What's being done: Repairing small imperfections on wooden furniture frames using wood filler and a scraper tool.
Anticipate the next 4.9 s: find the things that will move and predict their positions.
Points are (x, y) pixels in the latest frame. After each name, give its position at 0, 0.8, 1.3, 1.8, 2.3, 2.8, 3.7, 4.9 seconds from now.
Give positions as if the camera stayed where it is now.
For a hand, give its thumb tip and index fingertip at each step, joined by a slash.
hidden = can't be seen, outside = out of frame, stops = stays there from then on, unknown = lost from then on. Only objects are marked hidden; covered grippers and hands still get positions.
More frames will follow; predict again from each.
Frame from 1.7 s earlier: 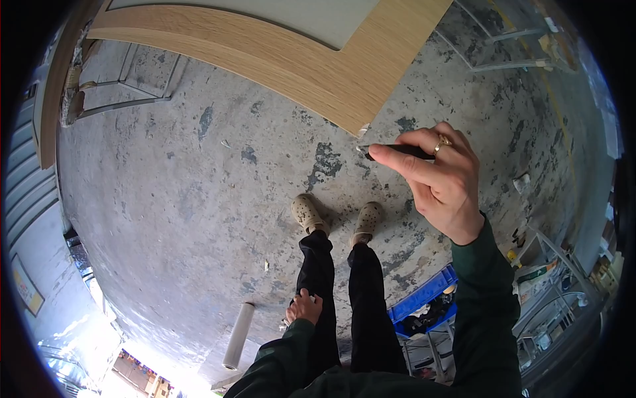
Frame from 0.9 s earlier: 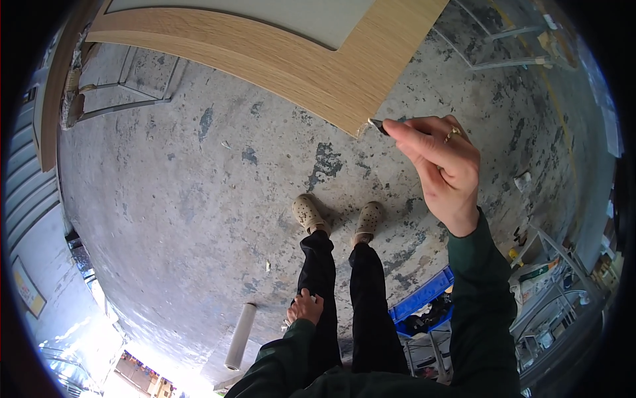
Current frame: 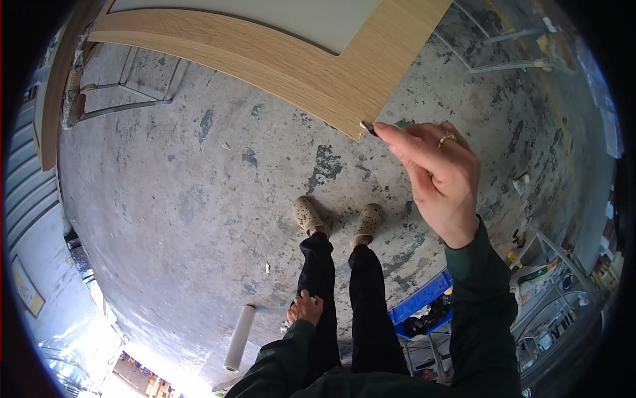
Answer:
black scraper tool: (374, 129) (368, 157) (375, 143) (377, 141) (373, 148) (402, 128) (387, 147) (224, 244)
left hand: (316, 298)/(305, 299) (316, 298)/(306, 299) (317, 298)/(306, 298) (315, 299)/(305, 299) (316, 298)/(306, 299) (316, 298)/(305, 299) (317, 298)/(306, 298) (299, 278)/(300, 272)
right hand: (405, 146)/(386, 125) (402, 167)/(380, 153) (377, 158)/(376, 140) (392, 158)/(385, 137) (405, 169)/(376, 143) (407, 144)/(402, 119) (371, 151)/(363, 156) (221, 258)/(233, 272)

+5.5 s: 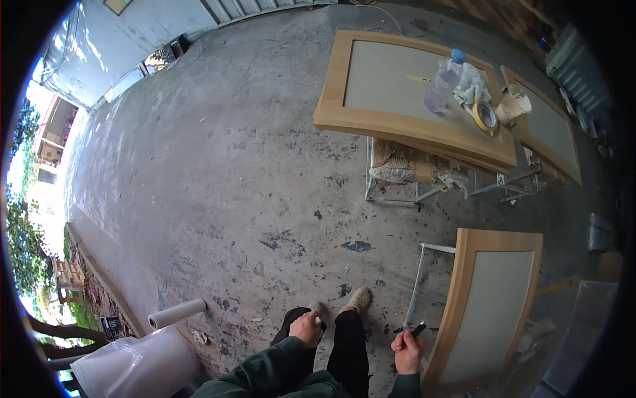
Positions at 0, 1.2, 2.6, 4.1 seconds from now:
black scraper tool: (417, 330) (373, 211) (309, 162) (314, 147)
white wood filler tube: (317, 320) (311, 153) (296, 96) (317, 97)
left hand: (320, 325)/(319, 317) (320, 140)/(324, 142) (307, 103)/(314, 94) (324, 101)/(338, 81)
right hand: (409, 331)/(404, 335) (364, 212)/(358, 219) (305, 152)/(307, 153) (318, 134)/(321, 139)

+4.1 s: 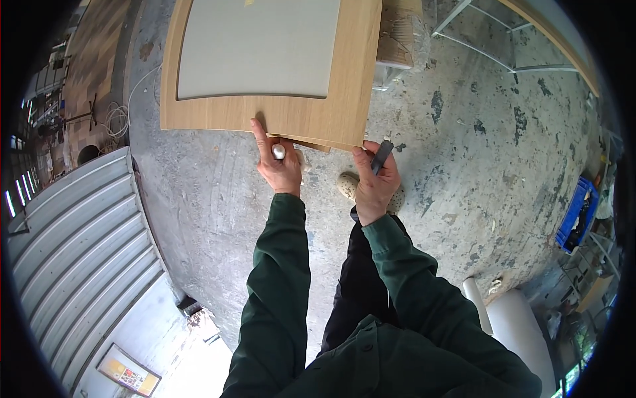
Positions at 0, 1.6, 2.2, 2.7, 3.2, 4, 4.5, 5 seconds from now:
black scraper tool: (381, 157) (418, 156) (424, 160) (427, 162) (422, 163) (418, 168) (398, 189) (367, 196)
white wood filler tube: (279, 152) (248, 179) (195, 152) (198, 150) (200, 157) (266, 229) (281, 261) (289, 267)
left hand: (283, 140)/(251, 120) (286, 164)/(268, 119) (205, 145)/(181, 122) (206, 146)/(179, 124) (209, 153)/(180, 130) (270, 224)/(267, 206) (285, 259)/(285, 251) (291, 269)/(289, 261)
right hand: (357, 149)/(364, 145) (402, 146)/(403, 146) (411, 151)/(410, 153) (414, 153)/(416, 152) (410, 153)/(411, 155) (405, 159)/(405, 159) (392, 182)/(390, 178) (375, 201)/(365, 183)

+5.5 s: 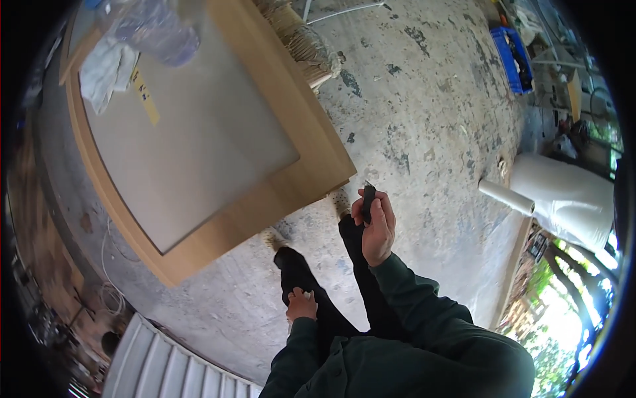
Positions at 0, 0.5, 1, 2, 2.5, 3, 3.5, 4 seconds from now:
black scraper tool: (368, 201) (355, 205) (293, 271) (199, 287) (182, 269) (181, 268) (179, 274) (177, 274)
white wood filler tube: (307, 297) (242, 322) (257, 328) (224, 349) (229, 351) stops
left hand: (312, 293)/(300, 293) (270, 301)/(260, 298) (282, 306)/(272, 302) (245, 334)/(238, 332) (249, 335)/(243, 334) stops
right hand: (379, 199)/(359, 194) (365, 209)/(354, 195) (301, 274)/(287, 263) (200, 294)/(198, 281) (184, 276)/(182, 266) (185, 272)/(180, 268) (186, 281)/(181, 276) (184, 280)/(177, 275)

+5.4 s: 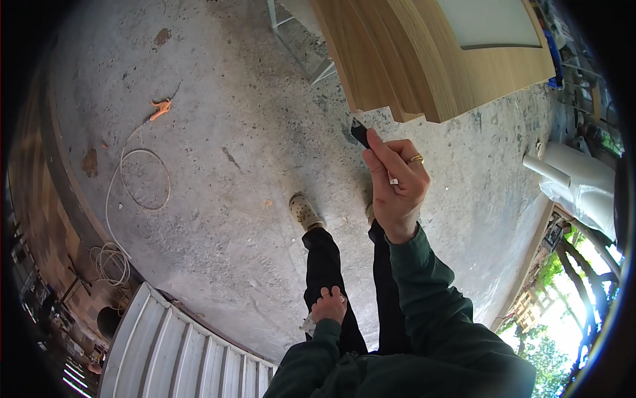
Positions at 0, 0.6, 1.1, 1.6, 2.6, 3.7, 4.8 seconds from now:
black scraper tool: (360, 133) (367, 133) (361, 129) (367, 126) (374, 126) (346, 147) (401, 142)
right hand: (368, 153)/(373, 133) (369, 153)/(374, 131) (365, 149)/(371, 128) (370, 147)/(376, 126) (381, 148)/(383, 127) (363, 164)/(362, 145) (392, 156)/(406, 132)

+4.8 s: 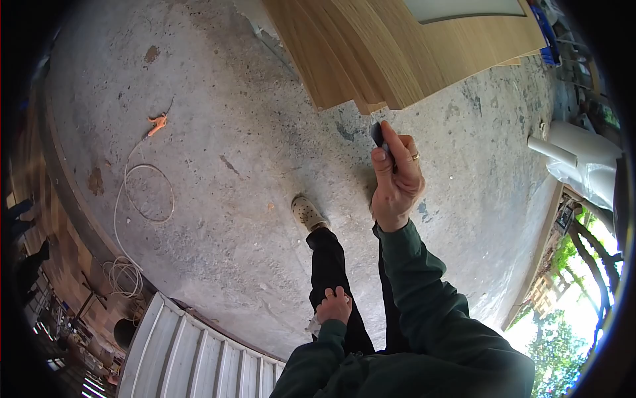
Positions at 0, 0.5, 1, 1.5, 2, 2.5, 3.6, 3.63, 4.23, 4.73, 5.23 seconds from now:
right hand: (370, 151)/(381, 124) (375, 155)/(390, 132) (388, 152)/(393, 128) (390, 148)/(393, 123) (397, 155)/(399, 129) (404, 142)/(394, 136) (398, 151)/(401, 129) (396, 151)/(400, 129) (388, 160)/(392, 140) (394, 149)/(396, 129) (396, 152)/(398, 132)

